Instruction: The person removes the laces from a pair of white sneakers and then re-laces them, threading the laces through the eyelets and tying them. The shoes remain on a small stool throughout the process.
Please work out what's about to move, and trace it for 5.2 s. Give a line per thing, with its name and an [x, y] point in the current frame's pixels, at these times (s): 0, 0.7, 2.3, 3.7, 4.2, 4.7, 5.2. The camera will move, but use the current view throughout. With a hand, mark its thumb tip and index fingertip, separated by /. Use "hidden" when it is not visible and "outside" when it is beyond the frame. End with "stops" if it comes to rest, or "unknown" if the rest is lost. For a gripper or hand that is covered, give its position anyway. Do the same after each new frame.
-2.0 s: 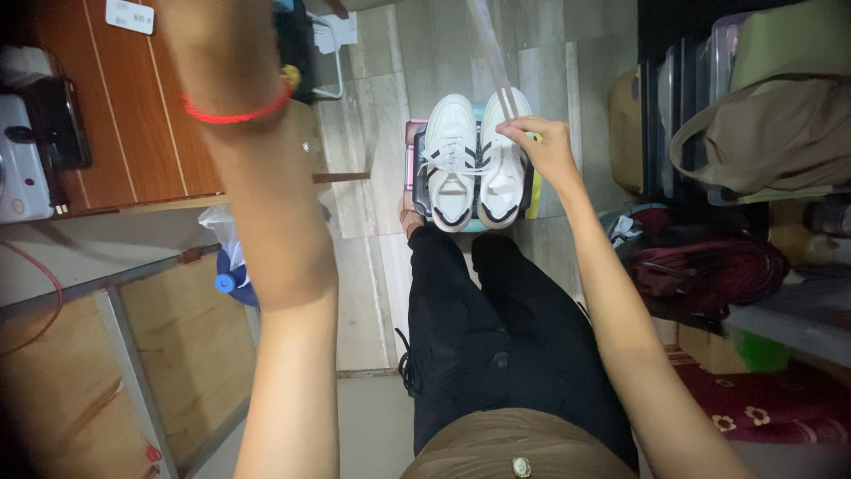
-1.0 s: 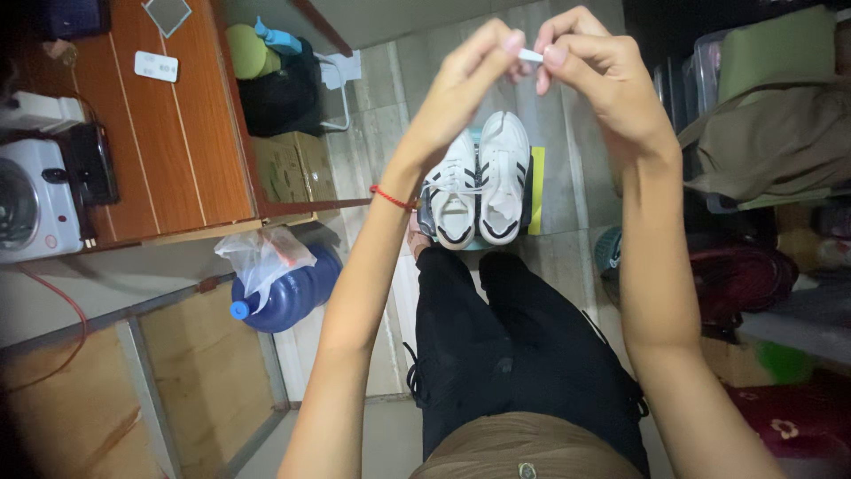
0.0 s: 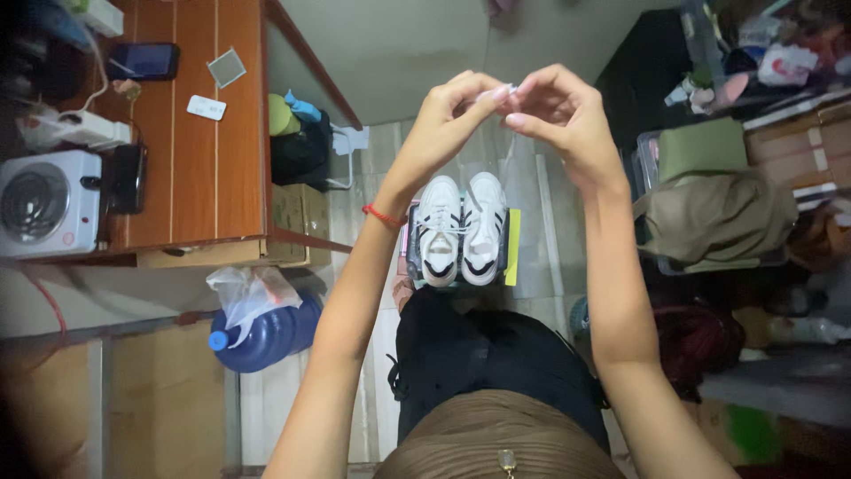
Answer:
white shoelace: [512, 93] [512, 129] [517, 105] [533, 100] [548, 93] [527, 140] [506, 181]
left hand: [498, 95]/[505, 101] [509, 117]/[524, 119] [496, 187]/[501, 184] [440, 217]/[441, 224] [440, 229]/[446, 226] [441, 223]/[443, 222] [457, 187]/[455, 179]
right hand: [511, 120]/[521, 96] [527, 94]/[531, 83] [543, 11]/[527, 2] outside outside [575, 10]/[570, 16] [473, 145]/[472, 135]

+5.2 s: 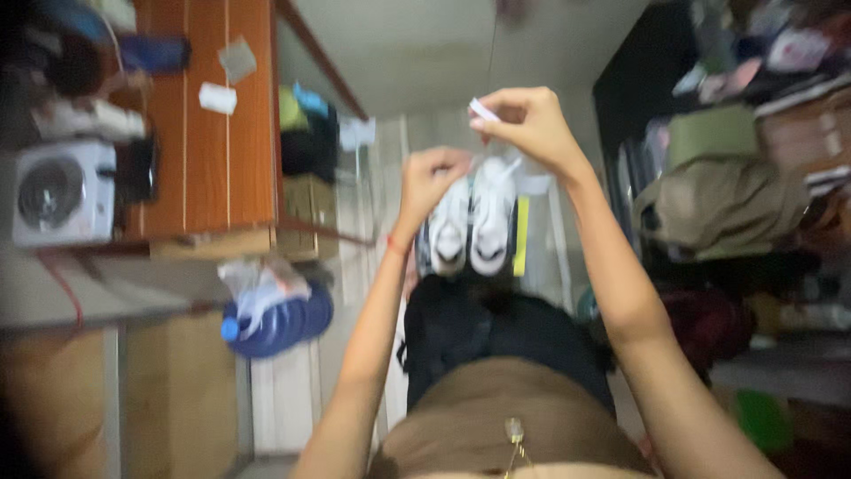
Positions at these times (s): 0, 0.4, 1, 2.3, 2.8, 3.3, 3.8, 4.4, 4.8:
white shoelace: [509, 162] [474, 163] [480, 168] [482, 113] [489, 187] [493, 190] [487, 194] [488, 193] [488, 185]
left hand: [460, 170]/[459, 162] [462, 153]/[461, 140] [461, 159]/[463, 151] [460, 92]/[450, 90] [473, 181]/[473, 174] [475, 183]/[477, 179] [474, 188]/[477, 181] [480, 197]/[482, 182] [482, 193]/[482, 176]
right hand: [477, 123]/[477, 113] [471, 155]/[468, 148] [489, 154]/[490, 150] [516, 97]/[515, 105] [484, 191]/[496, 199] [482, 194]/[488, 191] [480, 196]/[485, 191] [484, 196]/[488, 190] [484, 202]/[487, 194]

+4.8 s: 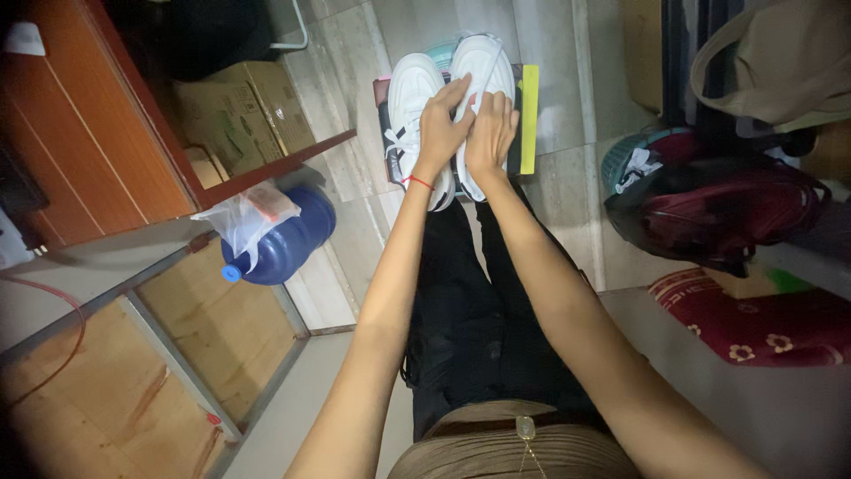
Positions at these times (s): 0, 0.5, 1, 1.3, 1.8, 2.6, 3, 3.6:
white shoelace: [479, 90] [481, 78] [475, 99] [475, 101] [475, 115] [527, 156] [524, 180] [514, 119]
left hand: [471, 107]/[468, 79] [471, 115]/[468, 63] [477, 127]/[463, 59] [475, 125]/[460, 61] [475, 124]/[456, 60] [474, 124]/[455, 56] [470, 92]/[462, 49] outside
right hand: [477, 115]/[479, 104] [475, 101]/[488, 99] [486, 103]/[498, 107] [477, 107]/[482, 101] [485, 119]/[495, 119] [617, 246]/[614, 249] [593, 266]/[588, 261] [524, 166]/[526, 148]

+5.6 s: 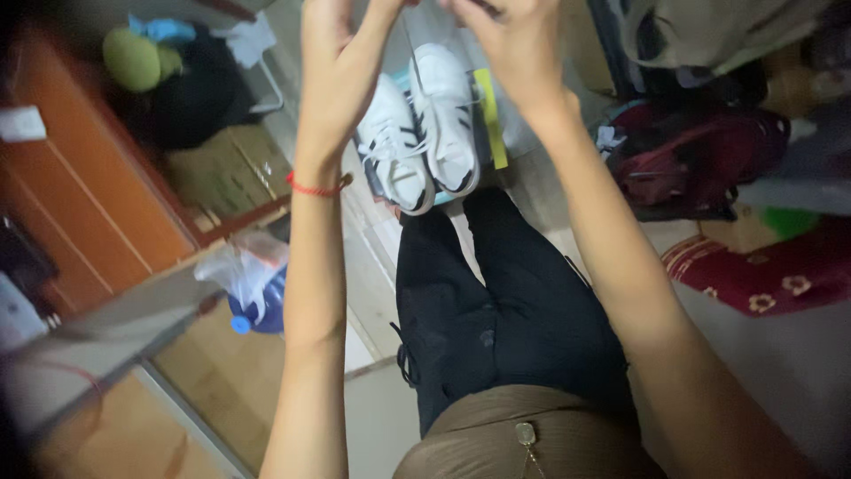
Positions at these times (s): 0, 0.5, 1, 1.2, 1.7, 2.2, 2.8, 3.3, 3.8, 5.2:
white shoelace: [420, 67] [450, 89] [463, 64] [459, 71] [456, 83] [456, 81] [449, 49] [431, 83] [368, 77] hidden
right hand: [458, 6]/outside [471, 63]/[468, 61] [464, 75]/[464, 72] [465, 71]/[468, 70] [460, 79]/[468, 82] [463, 96]/[462, 76] [449, 95]/[453, 64] [457, 93]/[462, 64] [457, 97]/[465, 67] [458, 102]/[471, 79]

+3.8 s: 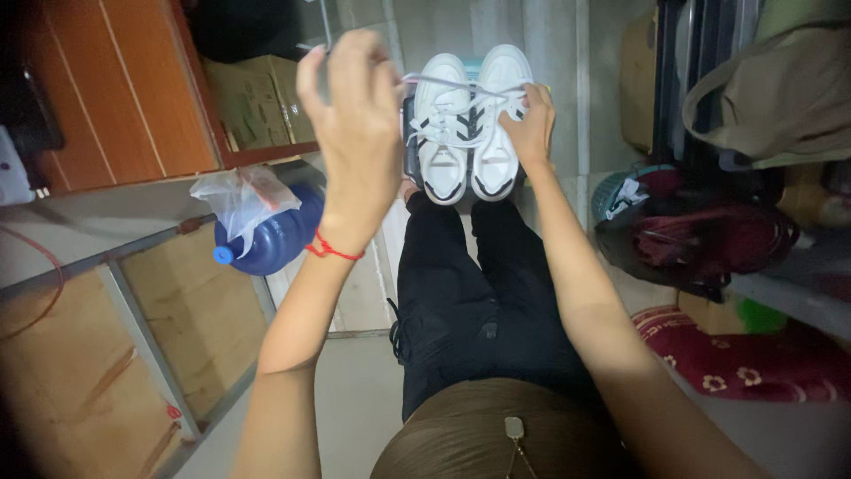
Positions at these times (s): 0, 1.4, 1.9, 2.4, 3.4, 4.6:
white shoelace: [452, 84] hidden [518, 104] [545, 97] [521, 102] [490, 83]
right hand: [504, 114]/[521, 88] [503, 119]/[522, 101] [505, 128]/[514, 129] [523, 97]/[546, 70] [598, 104]/[578, 106] [507, 57]/[508, 75]

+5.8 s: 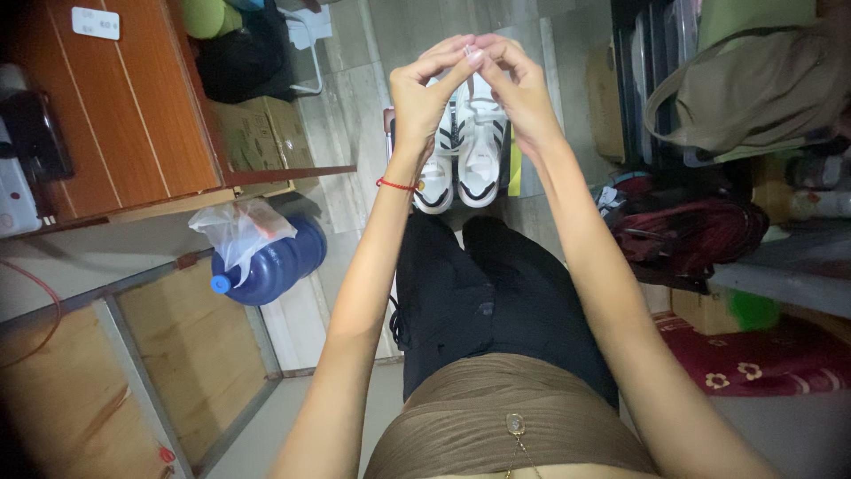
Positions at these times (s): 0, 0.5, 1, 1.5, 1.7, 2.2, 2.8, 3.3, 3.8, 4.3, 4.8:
white shoelace: [472, 80] [481, 89] [479, 92] [477, 92] [478, 89] [482, 89] [469, 93] [462, 96] [465, 100] [477, 95] [476, 83]
left hand: [475, 65]/[473, 51] [465, 54]/[460, 34] [457, 58]/[452, 46] [469, 62]/[466, 46] [472, 52]/[466, 35] [472, 40]/[463, 15] [435, 50]/[426, 24] [414, 63]/[401, 37] [419, 73]/[406, 48] [451, 68]/[440, 43] [461, 37]/[444, 18]
right hand: [481, 63]/[475, 68] [492, 65]/[471, 83] [519, 90]/[518, 83] [477, 116]/[483, 110] [481, 110]/[490, 105] [502, 115]/[509, 107] [509, 107]/[504, 104] [498, 114]/[496, 107] [504, 101]/[505, 95] [478, 116]/[483, 106] [482, 102]/[488, 93]

